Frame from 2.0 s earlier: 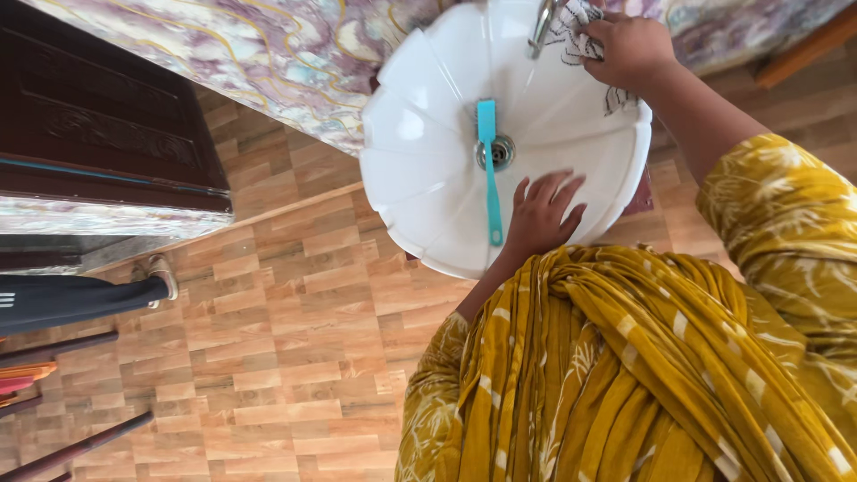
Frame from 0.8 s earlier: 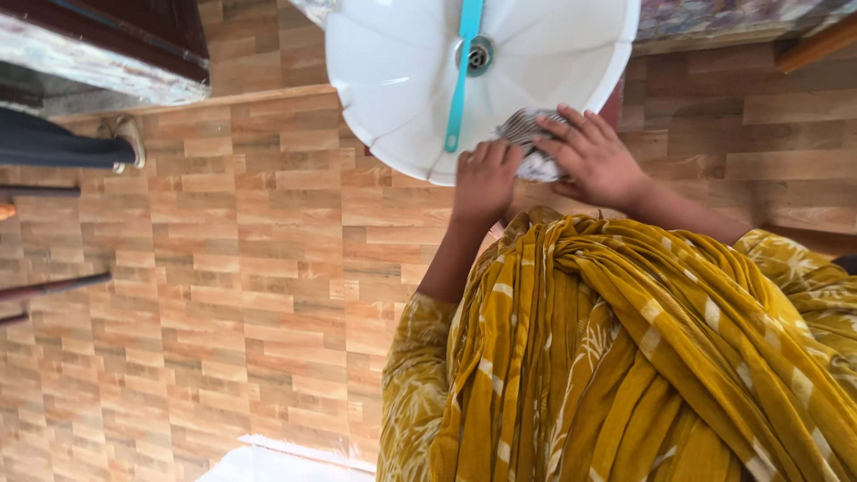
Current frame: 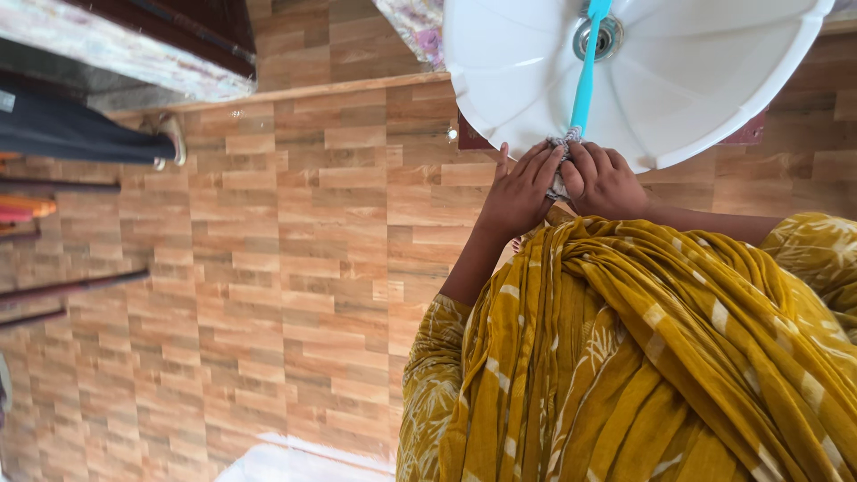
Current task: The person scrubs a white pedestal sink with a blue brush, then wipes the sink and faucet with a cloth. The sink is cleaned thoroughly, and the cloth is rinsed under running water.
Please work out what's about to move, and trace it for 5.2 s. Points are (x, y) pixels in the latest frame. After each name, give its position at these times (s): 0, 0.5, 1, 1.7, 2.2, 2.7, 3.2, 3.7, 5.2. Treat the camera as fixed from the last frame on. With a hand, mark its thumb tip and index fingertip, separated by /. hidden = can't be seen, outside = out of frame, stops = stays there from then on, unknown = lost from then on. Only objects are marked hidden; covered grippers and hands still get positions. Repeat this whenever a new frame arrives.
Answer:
white and gray striped cloth: (562, 161) (557, 139) (544, 134) (520, 105) (602, 127) (572, 129) (538, 128) (533, 125) (673, 80)
left hand: (553, 190)/(554, 147) (504, 146)/(511, 103) (527, 161)/(545, 133) (513, 144)/(506, 105) (626, 161)/(609, 126) (562, 162)/(564, 128) (525, 158)/(525, 108) (524, 149)/(531, 106) (651, 39)/(654, 28)
right hand: (565, 178)/(565, 155) (573, 134)/(586, 102) (563, 185)/(568, 155) (522, 148)/(516, 110) (632, 165)/(624, 136) (577, 179)/(574, 136) (521, 158)/(533, 117) (551, 157)/(538, 124) (708, 96)/(698, 90)

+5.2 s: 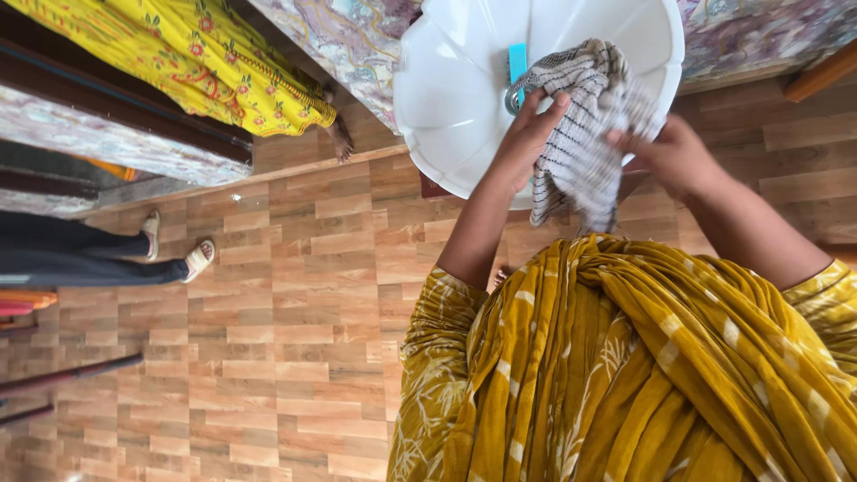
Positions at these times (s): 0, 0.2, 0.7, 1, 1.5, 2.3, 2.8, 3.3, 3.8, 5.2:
white and gray striped cloth: (587, 129) (606, 127) (660, 129) (617, 150) (570, 164) (585, 151) (530, 162) (477, 154) (479, 156) (525, 187)
blue scrub brush: (518, 72) (518, 72) (518, 72) (518, 72) (518, 72) (518, 72) (482, 116) (515, 103) (556, 115) (556, 115)
left hand: (560, 99)/(564, 90) (535, 90)/(523, 65) (590, 174)/(599, 149) (622, 214)/(612, 166) (541, 208)/(541, 185) (566, 169)/(581, 133) (525, 208)/(522, 183) (448, 185)/(457, 159) (466, 200)/(468, 173) (516, 209)/(517, 205)
right hand: (616, 139)/(610, 134) (676, 62)/(669, 69) (753, 106)/(757, 98) (635, 202)/(632, 145) (567, 203)/(548, 179) (611, 172)/(613, 148) (531, 200)/(520, 168) (456, 202)/(461, 147) (480, 213)/(474, 172) (538, 219)/(532, 193)

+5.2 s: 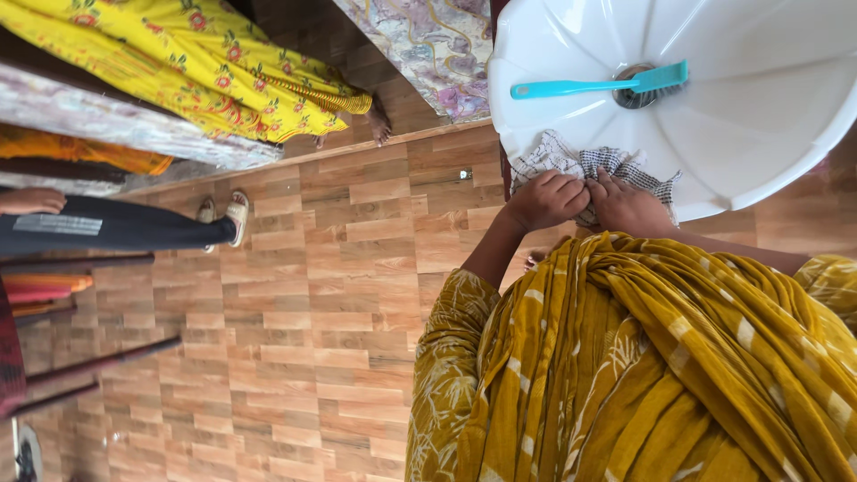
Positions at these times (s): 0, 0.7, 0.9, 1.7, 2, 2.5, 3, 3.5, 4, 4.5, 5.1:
white and gray striped cloth: (589, 171) (583, 155) (580, 159) (731, 155) (749, 132) (797, 89) (777, 109) (820, 50) outside (831, 14) (765, 119)
left hand: (579, 195)/(581, 191) (558, 187)/(564, 165) (572, 199)/(571, 174) (745, 199)/(745, 156) (770, 156)/(764, 122) outside/(822, 65) (803, 145)/(798, 96) outside (845, 8)/outside outside (780, 173)/(794, 138)
right hand: (600, 205)/(594, 178) (556, 209)/(580, 160) (581, 217)/(583, 173) (781, 191)/(768, 151) (802, 157)/(793, 118) outside/(852, 56) (828, 143)/(829, 93) outside outside outside (796, 174)/(817, 131)

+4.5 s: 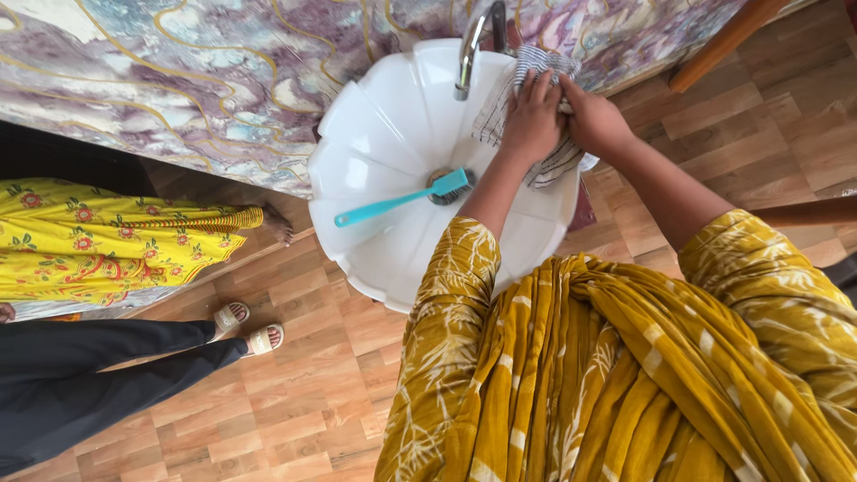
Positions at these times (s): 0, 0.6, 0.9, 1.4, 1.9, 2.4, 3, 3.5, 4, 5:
white and gray striped cloth: (538, 112) (538, 187) (563, 208) (563, 226) (554, 215) (505, 275) (377, 293) (380, 279) (393, 293) (382, 274)
left hand: (562, 115)/(557, 84) (568, 223)/(567, 195) (541, 243)/(539, 218) (544, 240)/(534, 213) (513, 244)/(500, 222) (453, 288)/(443, 271) (410, 305)/(407, 288) (414, 287)/(404, 264) (429, 296)/(418, 277) (389, 300)/(374, 275)
right hand: (572, 114)/(563, 75) (571, 227)/(570, 193) (554, 240)/(543, 209) (533, 216)/(529, 193) (522, 241)/(511, 222) (448, 281)/(448, 269) (406, 298)/(405, 287) (401, 291)/(401, 281) (425, 287)/(424, 279) (380, 307)/(362, 276)

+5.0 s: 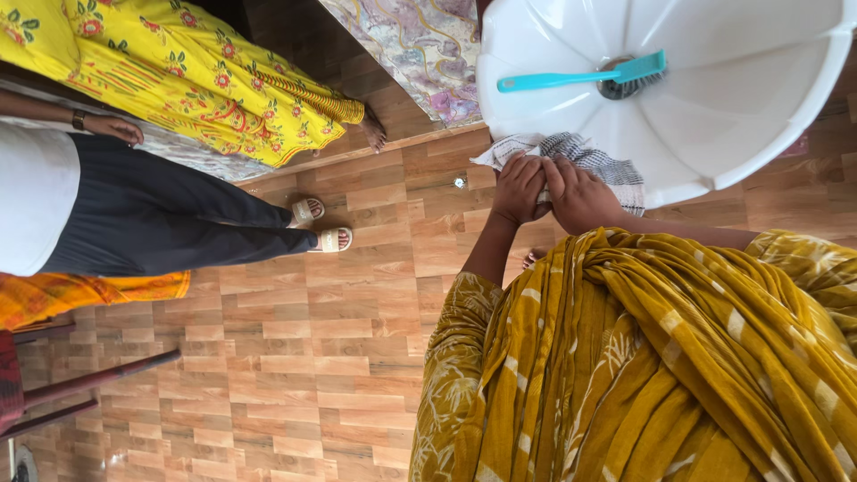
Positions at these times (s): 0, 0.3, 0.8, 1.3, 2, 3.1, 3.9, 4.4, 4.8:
white and gray striped cloth: (565, 161) (558, 143) (572, 153) (645, 144) (751, 88) (744, 116) outside outside (746, 29)
left hand: (558, 194)/(548, 163) (533, 173)/(530, 137) (569, 195)/(560, 166) (669, 175)/(661, 141) (824, 106)/(788, 54) (771, 147)/(796, 96) (823, 0)/outside outside (776, 77)/(802, 35)
right hand: (554, 195)/(550, 155) (524, 190)/(534, 132) (579, 200)/(567, 157) (694, 166)/(683, 131) (829, 80)/(811, 35) (784, 160)/(804, 105) outside outside (793, 65)/(822, 24)

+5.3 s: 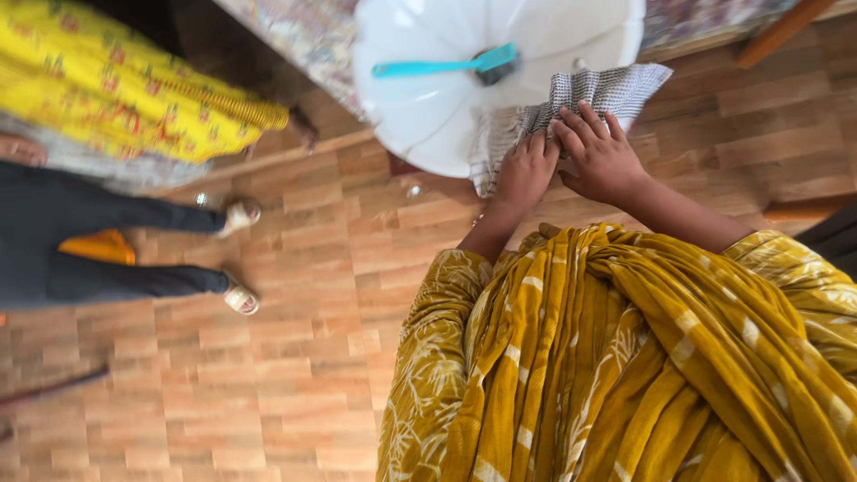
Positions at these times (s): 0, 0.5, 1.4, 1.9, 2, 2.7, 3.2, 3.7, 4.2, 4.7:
white and gray striped cloth: (560, 118) (506, 145) (456, 133) (465, 127) (471, 129) (441, 126) (410, 97) (421, 122) (459, 103) (420, 86)
blue scrub brush: (447, 66) (447, 66) (447, 66) (447, 66) (447, 66) (447, 66) (422, 54) (457, 16) stops
left hand: (548, 156)/(551, 132) (487, 181)/(487, 165) (444, 158)/(433, 130) (494, 172)/(475, 148) (490, 172)/(473, 149) (406, 145)/(406, 125) (380, 107)/(378, 98) (428, 144)/(422, 152) (467, 141)/(457, 120) (401, 114)/(400, 94)
right hand: (564, 177)/(559, 123) (495, 199)/(491, 152) (432, 175)/(427, 113) (499, 178)/(480, 139) (496, 180)/(486, 138) (412, 164)/(424, 111) (399, 129)/(401, 87) (433, 156)/(431, 142) (471, 156)/(465, 109) (418, 129)/(414, 74)

